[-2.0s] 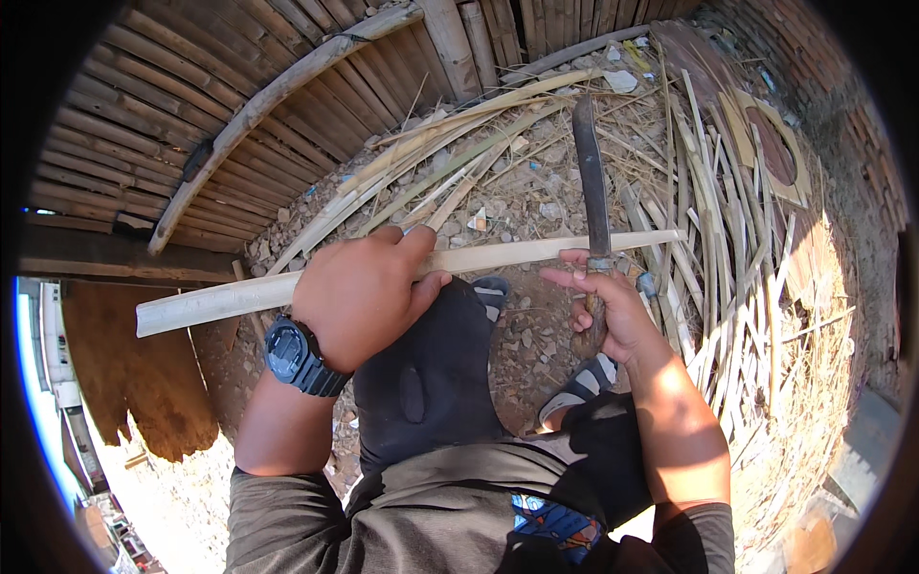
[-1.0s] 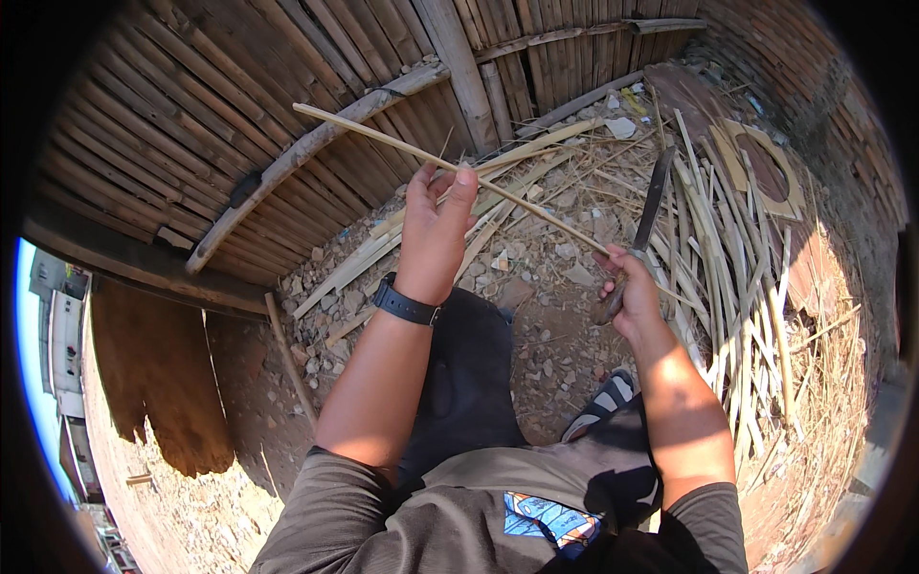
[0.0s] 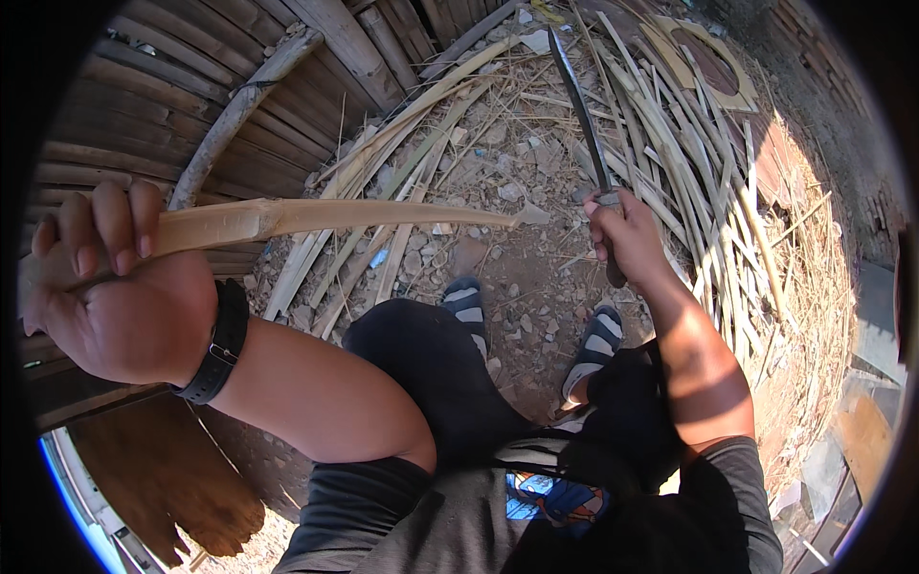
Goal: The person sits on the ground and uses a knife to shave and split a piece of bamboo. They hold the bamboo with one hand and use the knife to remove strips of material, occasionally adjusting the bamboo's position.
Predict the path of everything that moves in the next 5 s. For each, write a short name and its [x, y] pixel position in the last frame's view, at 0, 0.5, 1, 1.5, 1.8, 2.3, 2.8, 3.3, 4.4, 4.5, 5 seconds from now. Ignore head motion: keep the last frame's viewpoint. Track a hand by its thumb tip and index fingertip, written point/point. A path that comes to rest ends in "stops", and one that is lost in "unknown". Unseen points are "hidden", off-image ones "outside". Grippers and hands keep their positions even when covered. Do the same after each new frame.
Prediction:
long pale bamboo strip: [267, 218] [311, 179] [309, 187] [310, 192] [309, 190] [305, 192] [313, 194] [298, 195] [295, 191] [311, 191] [310, 193]
long knife with wooden handle: [596, 155] [418, 197] [467, 216] [498, 235] [450, 216] [468, 222] [495, 227] [491, 233] [433, 207] [459, 212] [476, 221]
right hand: [586, 206]/[587, 205] [448, 283]/[455, 250] [474, 289]/[475, 271] [492, 286]/[495, 270] [471, 292]/[473, 263] [477, 294]/[481, 275] [485, 289]/[490, 276] [480, 295]/[484, 283] [462, 287]/[467, 264] [479, 289]/[485, 272] [478, 291]/[482, 278]

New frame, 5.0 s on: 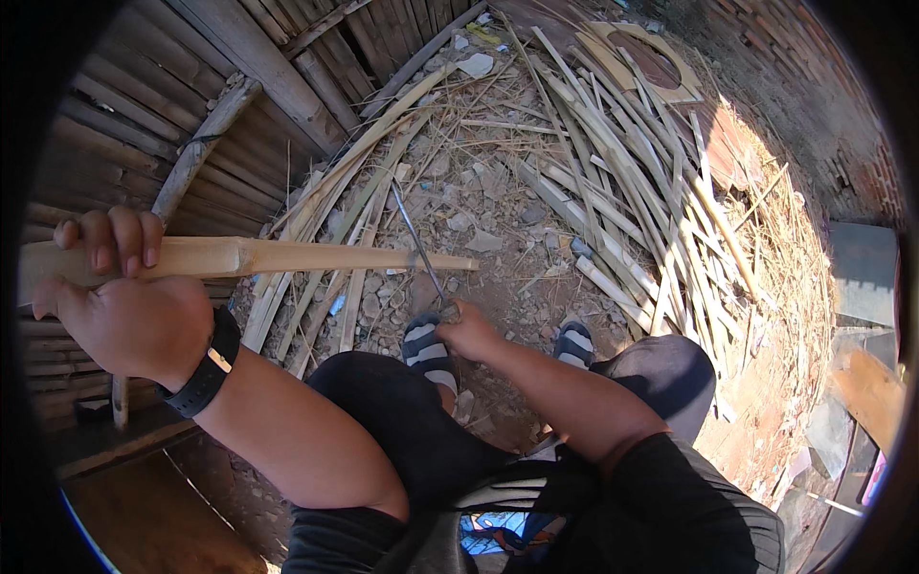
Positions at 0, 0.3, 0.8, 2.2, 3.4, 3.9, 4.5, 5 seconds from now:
long pale bamboo strip: [241, 255] [244, 252] [240, 252] [247, 246] [206, 281] [231, 249] [254, 242] [278, 237]
long knife with wooden handle: [424, 258] [372, 252] [404, 251] [461, 280] [435, 233] [517, 176] [554, 149] [585, 135]
right hand: [434, 328]/[438, 315] [418, 332]/[421, 304] [427, 328]/[424, 313] [454, 333]/[458, 322] [450, 299]/[456, 283] [492, 229]/[498, 225] [516, 197]/[527, 196] [542, 184]/[550, 186]

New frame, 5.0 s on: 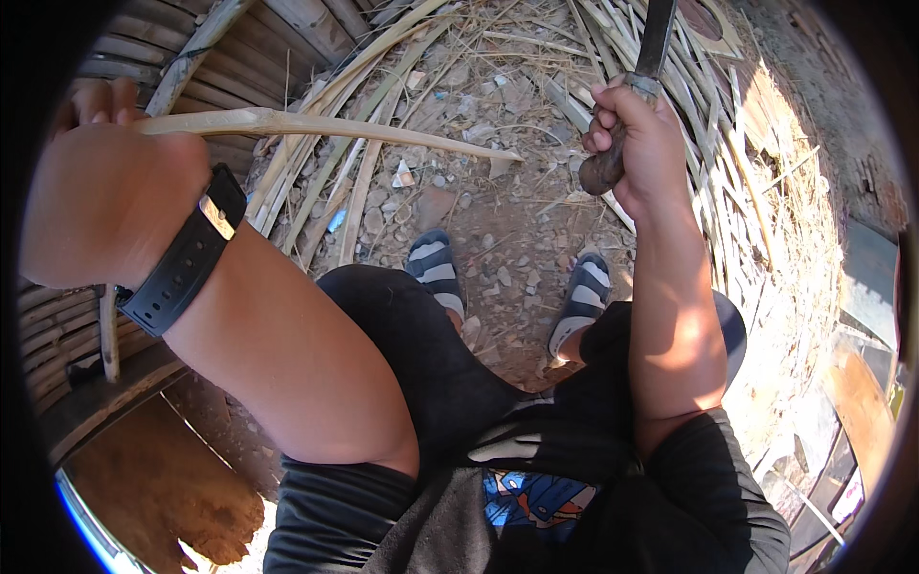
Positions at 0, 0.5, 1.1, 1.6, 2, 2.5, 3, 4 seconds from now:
long knife with wooden handle: [652, 46] [440, 146] [467, 163] [446, 145] [468, 151] [448, 145] [411, 144] [402, 141]
right hand: [598, 88]/[605, 94] [459, 245]/[466, 218] [460, 237]/[470, 213] [456, 239]/[462, 220] [467, 229]/[473, 217] [457, 234]/[466, 216] [438, 249]/[444, 223] [447, 233]/[451, 207]

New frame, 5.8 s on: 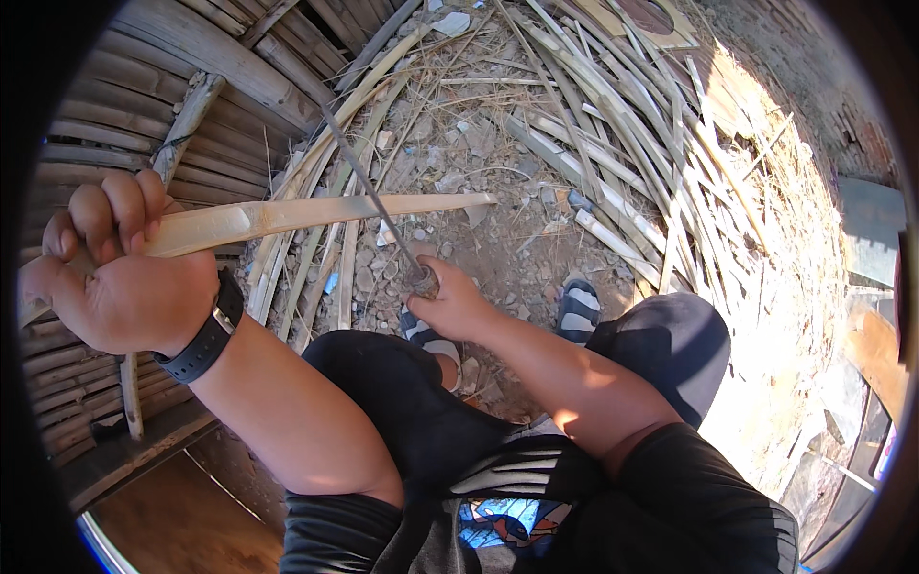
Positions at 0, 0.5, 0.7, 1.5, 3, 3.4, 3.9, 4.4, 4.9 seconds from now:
long pale bamboo strip: [253, 218] [248, 210] [247, 207] [234, 215] [210, 223] [217, 224] [225, 224] stops
long knife with wooden handle: [382, 211] [424, 211] [359, 205] [419, 202] [438, 200] [423, 197] [407, 201] [396, 190] [404, 183]
left hand: [46, 264]/[76, 246] [41, 229]/[86, 216] [43, 229]/[85, 232] [60, 231]/[96, 252] [75, 251]/[107, 260] [74, 267]/[107, 268] [74, 262]/[106, 270] [64, 274]/[104, 272] [39, 279]/[104, 265]
right hand: [411, 297]/[414, 277] [427, 287]/[431, 265] [412, 295]/[412, 266] [437, 285]/[438, 268] [434, 277]/[443, 274] [438, 276]/[439, 266] [430, 286]/[435, 278] [430, 278]/[430, 260] [435, 273]/[437, 259]

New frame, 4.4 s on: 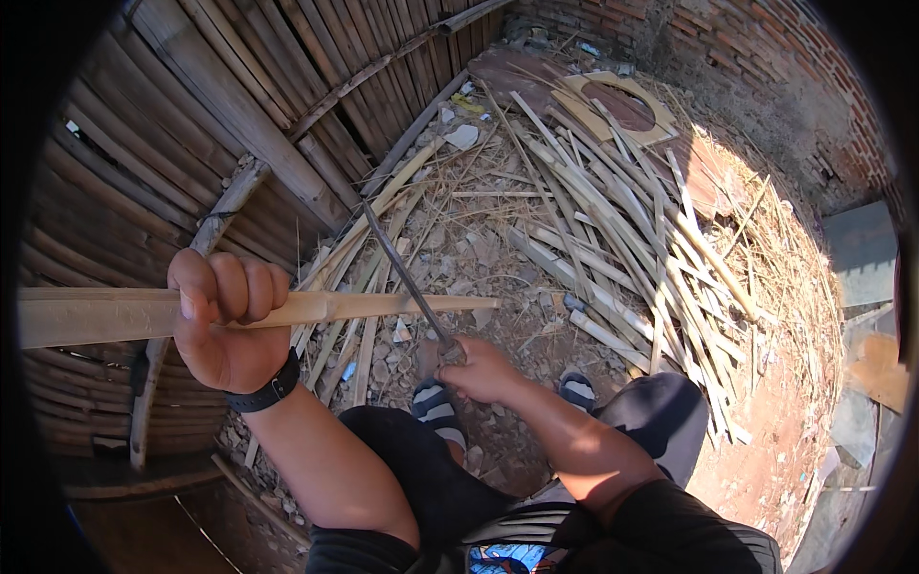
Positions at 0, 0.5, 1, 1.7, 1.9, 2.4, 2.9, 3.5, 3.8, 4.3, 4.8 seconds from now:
long pale bamboo strip: [324, 306] [324, 305] [329, 303] [300, 309] [291, 315] [235, 306] [236, 303] [270, 319] [284, 313] [281, 311] [297, 306]
long knife with wooden handle: [416, 294] [423, 289] [428, 310] [447, 317] [450, 311] [458, 306] [458, 311] [437, 311] [469, 332] [458, 333] [477, 337]
left hand: [185, 305]/[207, 316] [150, 297]/[211, 311] [137, 290]/[209, 284] [134, 288]/[194, 265] [140, 273]/[211, 245] [162, 244]/[224, 234] [165, 233]/[226, 227] [147, 258]/[201, 248] [143, 268]/[197, 247] [137, 279]/[182, 262] [139, 272]/[185, 253]
right hand: [444, 370]/[443, 356] [447, 366]/[449, 355] [446, 375]/[450, 359] [458, 380]/[464, 365] [460, 378]/[460, 367] [468, 373]/[472, 368] [467, 373]/[472, 367] [454, 375]/[456, 370] [466, 379]/[469, 375] [458, 390]/[461, 383] [471, 387]/[476, 381]

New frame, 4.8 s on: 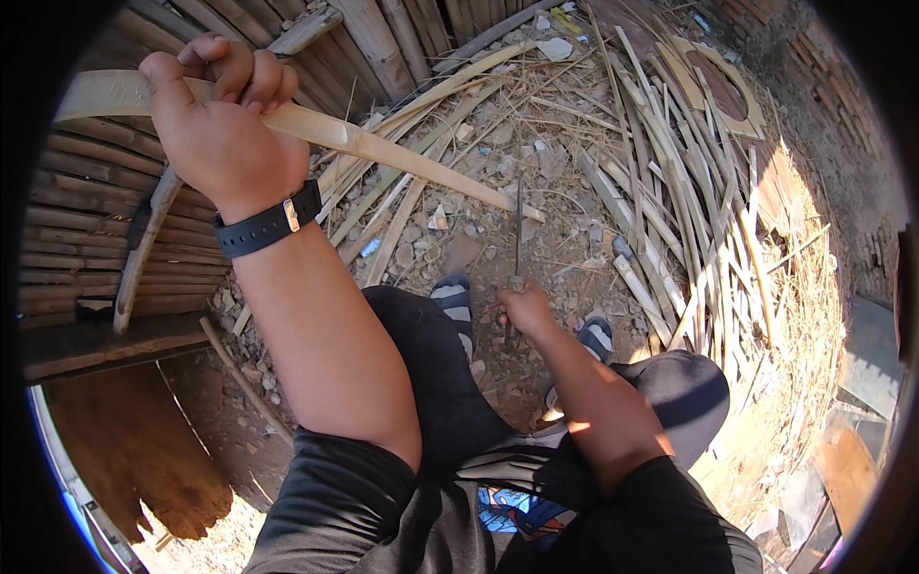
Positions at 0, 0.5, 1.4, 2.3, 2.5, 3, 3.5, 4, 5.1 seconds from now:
long pale bamboo strip: [355, 141] [342, 138] [346, 137] [323, 147] [313, 147] [321, 136] [297, 142] [297, 149] [330, 141]
long knife with wooden handle: [518, 247] [493, 229] [495, 230] [483, 203] [508, 227] [517, 229] [511, 212] [500, 204] [522, 241]
left hand: [153, 72]/[224, 47] [156, 70]/[218, 50] [154, 74]/[219, 54] [148, 78]/[203, 66] [153, 84]/[219, 65] [148, 78]/[228, 55] [158, 63]/[253, 40] [156, 69]/[248, 42] [142, 83]/[223, 53]
right hand: [497, 298]/[503, 293] [487, 294]/[488, 282] [484, 298]/[485, 293] [488, 286]/[491, 276] [494, 286]/[497, 280] [498, 283]/[504, 280] [499, 281]/[504, 274] [496, 279]/[499, 272] [495, 285]/[503, 281]

